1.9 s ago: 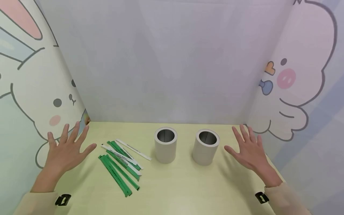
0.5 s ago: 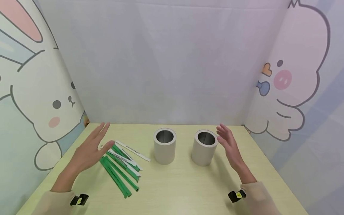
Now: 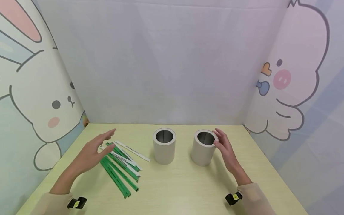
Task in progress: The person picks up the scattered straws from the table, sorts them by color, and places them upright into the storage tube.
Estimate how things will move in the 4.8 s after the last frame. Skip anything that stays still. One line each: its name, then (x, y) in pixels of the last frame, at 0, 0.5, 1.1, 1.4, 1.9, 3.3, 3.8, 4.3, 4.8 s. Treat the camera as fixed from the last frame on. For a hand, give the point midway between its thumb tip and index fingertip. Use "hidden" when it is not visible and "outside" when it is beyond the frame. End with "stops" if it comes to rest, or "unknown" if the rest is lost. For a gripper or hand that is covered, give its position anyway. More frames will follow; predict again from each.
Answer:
green wrapped straw: (112, 177) (112, 177) (112, 177) (112, 177) (113, 179) (121, 174) (125, 156) (135, 138) (151, 123)
left hand: (112, 140) (110, 155) (108, 171) (108, 176) (111, 177) (114, 175) (121, 158) (133, 138) (149, 122)

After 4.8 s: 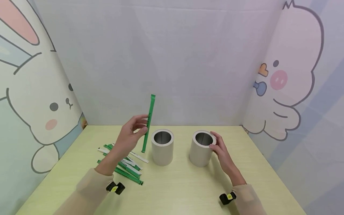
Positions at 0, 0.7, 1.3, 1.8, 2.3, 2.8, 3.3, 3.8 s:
green wrapped straw: (148, 124) (188, 109) (204, 134) (198, 138) stops
left hand: (147, 123) (188, 107) (204, 123) (190, 118) (153, 126) (122, 161) (117, 173) (117, 176)

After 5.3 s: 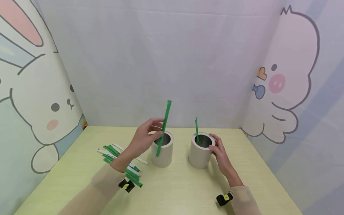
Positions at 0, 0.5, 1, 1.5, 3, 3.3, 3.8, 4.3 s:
green wrapped straw: (164, 128) (179, 117) (187, 115) (194, 114) (201, 138) stops
left hand: (163, 128) (179, 115) (188, 113) (194, 112) (165, 114) (135, 122) (117, 161) (119, 173)

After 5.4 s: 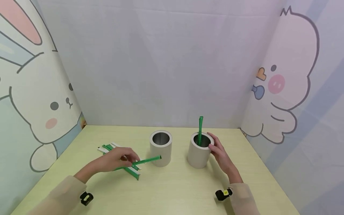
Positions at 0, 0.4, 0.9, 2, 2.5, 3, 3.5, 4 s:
green wrapped straw: (138, 163) (169, 137) (191, 115) (196, 126) (198, 141) stops
left hand: (134, 165) (167, 139) (192, 116) (197, 126) (183, 121) (138, 138) (118, 167) (118, 171)

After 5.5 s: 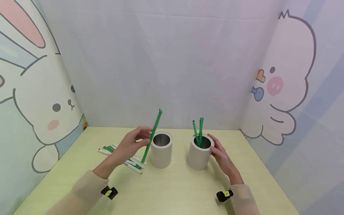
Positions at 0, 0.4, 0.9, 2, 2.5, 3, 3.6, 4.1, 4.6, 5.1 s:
green wrapped straw: (152, 136) (173, 124) (187, 114) (197, 140) stops
green wrapped straw: (124, 157) (124, 157) (124, 157) (124, 157) (124, 157) (124, 157) (124, 157) (124, 158) (125, 156) (133, 142)
left hand: (151, 138) (171, 124) (187, 113) (188, 124) (147, 130) (125, 154) (123, 159) (123, 159) (123, 156) (131, 143)

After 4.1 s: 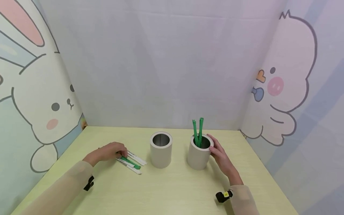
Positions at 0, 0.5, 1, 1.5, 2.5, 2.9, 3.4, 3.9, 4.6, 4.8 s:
green wrapped straw: (123, 158) (124, 156) (132, 142) (149, 135) (194, 121) (196, 130) (197, 141) stops
left hand: (122, 159) (122, 157) (131, 143) (149, 135) (194, 120) (196, 130) (188, 124) (147, 126) (122, 157) (122, 159)

